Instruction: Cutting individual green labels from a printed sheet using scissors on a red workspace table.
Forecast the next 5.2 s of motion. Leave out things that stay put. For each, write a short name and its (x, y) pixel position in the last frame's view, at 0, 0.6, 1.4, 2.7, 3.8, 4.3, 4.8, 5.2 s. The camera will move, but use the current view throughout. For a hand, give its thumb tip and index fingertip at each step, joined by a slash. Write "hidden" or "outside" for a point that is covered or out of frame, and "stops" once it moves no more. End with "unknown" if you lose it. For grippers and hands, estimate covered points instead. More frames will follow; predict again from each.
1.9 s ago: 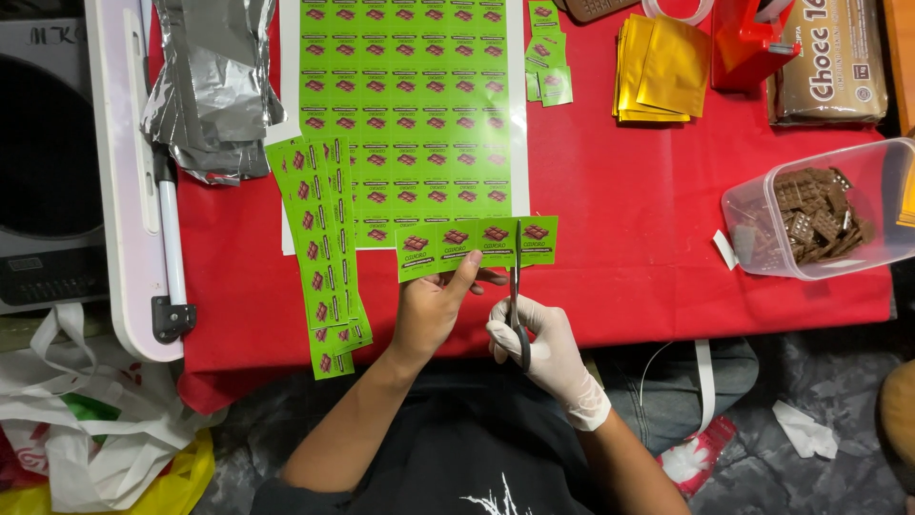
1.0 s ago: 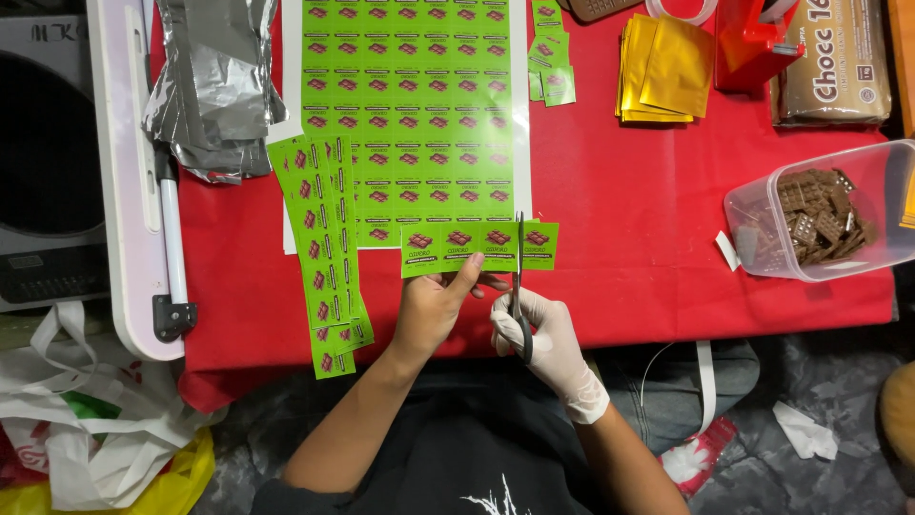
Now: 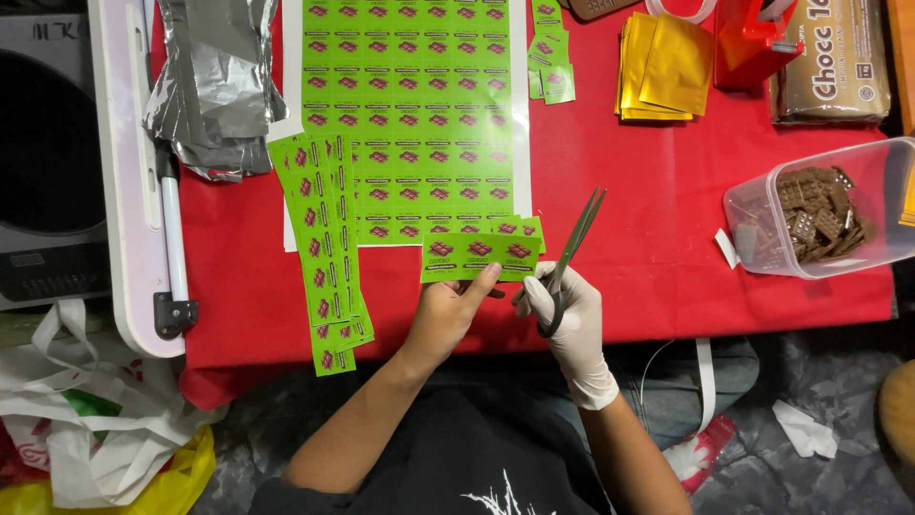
black-handled scissors: (560, 269) (543, 287) (518, 309) (517, 303) (520, 295) (518, 294) (561, 269) (580, 267)
short green label strip: (480, 257) (476, 229) (497, 249) (497, 246) (497, 252) (480, 253) (496, 261) (517, 260)
left hand: (499, 268)/(494, 260) (465, 247)/(469, 262) (489, 264)/(490, 285) (493, 258)/(495, 272) (493, 263)/(488, 281) (491, 263)/(488, 275) (504, 270)/(502, 267) (498, 274)/(501, 272)
right hand: (525, 279)/(524, 277) (509, 315)/(511, 304) (488, 336)/(483, 329) (484, 328)/(490, 343) (487, 314)/(489, 329) (489, 314)/(495, 329) (526, 283)/(524, 283) (546, 276)/(544, 278)

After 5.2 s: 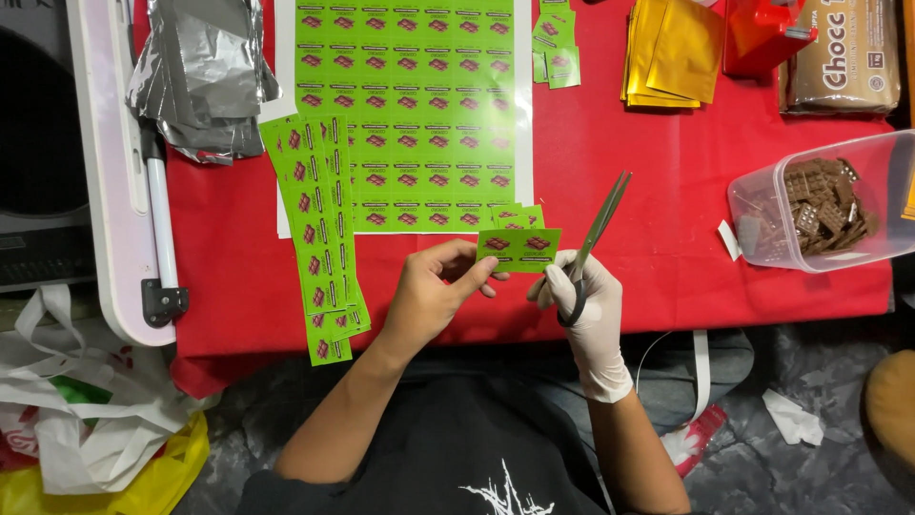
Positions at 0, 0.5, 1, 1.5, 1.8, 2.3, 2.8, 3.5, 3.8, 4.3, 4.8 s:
black-handled scissors: (582, 257) (507, 312) (505, 308) (508, 306) (508, 307) (509, 306) (508, 305) (508, 302) stops
short green label strip: (518, 249) (496, 227) (507, 244) (507, 244) (508, 245) (510, 244) (509, 243) (506, 242) stops
left hand: (498, 264)/(501, 262) (478, 238)/(463, 262) (489, 256)/(480, 270) (489, 258)/(480, 273) (489, 258)/(482, 273) (490, 257)/(484, 270) (491, 257)/(485, 270) (490, 255)/(482, 271) stops
right hand: (547, 266)/(544, 268) (481, 340)/(477, 326) (476, 330)/(477, 329) (477, 326)/(477, 328) (476, 328)/(477, 327) (477, 329)/(479, 330) (478, 323)/(482, 331) stops

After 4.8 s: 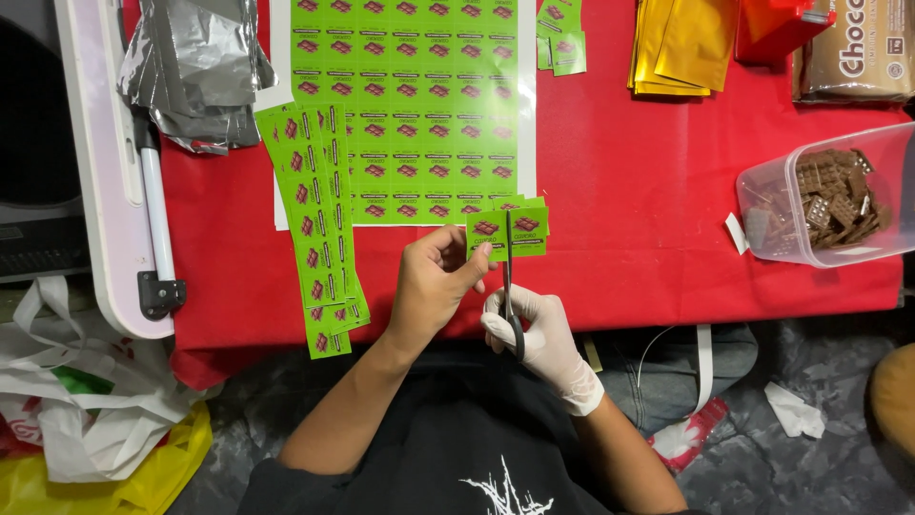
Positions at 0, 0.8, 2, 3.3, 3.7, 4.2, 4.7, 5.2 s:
black-handled scissors: (509, 290) (512, 282) (569, 257) (523, 303) (523, 303) (517, 307) (511, 314) (513, 315)
short green label strip: (503, 233) (492, 240) (511, 258) (503, 271) (504, 270) (485, 247) stops
left hand: (491, 246)/(478, 267) (495, 252)/(483, 269) (516, 275)/(511, 273) (505, 282)/(490, 288) (506, 281)/(490, 290) (489, 261)/(482, 268) (493, 268)/(480, 274) (494, 268)/(483, 273)
right hand: (473, 318)/(486, 331) (481, 303)/(488, 321) (527, 271)/(520, 272) (490, 322)/(490, 334) (486, 321)/(489, 338) (489, 339)/(481, 330) (489, 343)/(481, 339) (487, 344)/(483, 340)

